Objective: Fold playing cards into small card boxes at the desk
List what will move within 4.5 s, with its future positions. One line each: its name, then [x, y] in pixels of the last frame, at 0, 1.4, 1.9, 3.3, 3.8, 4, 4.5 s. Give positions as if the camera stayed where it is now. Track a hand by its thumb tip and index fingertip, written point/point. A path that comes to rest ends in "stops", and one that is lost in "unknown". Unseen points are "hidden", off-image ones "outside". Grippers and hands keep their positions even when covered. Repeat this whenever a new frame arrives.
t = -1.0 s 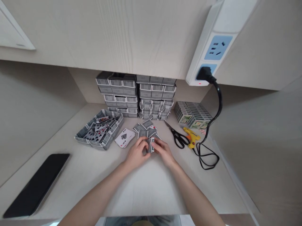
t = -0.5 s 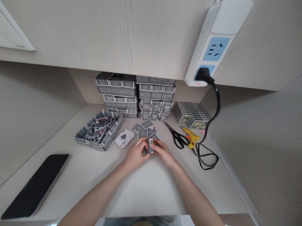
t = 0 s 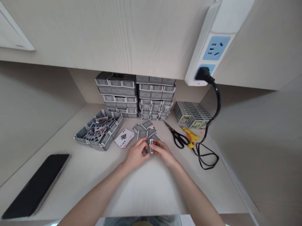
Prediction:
left hand: [147, 154]/[147, 151] [154, 158]/[151, 155] [150, 145]/[152, 145] [145, 149]/[149, 137] [144, 150]/[151, 139] [145, 151]/[151, 140] [145, 148]/[148, 137]
right hand: [151, 146]/[149, 141] [150, 150]/[152, 141] [148, 153]/[150, 139] [152, 145]/[151, 144] [152, 146]/[153, 146] [152, 145]/[153, 146] [149, 149]/[148, 141]

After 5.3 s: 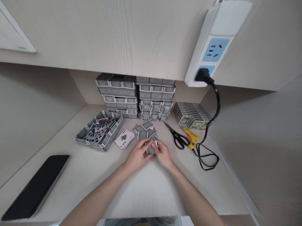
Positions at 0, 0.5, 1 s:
left hand: [151, 154]/[153, 141] [155, 153]/[151, 147] [147, 144]/[147, 151]

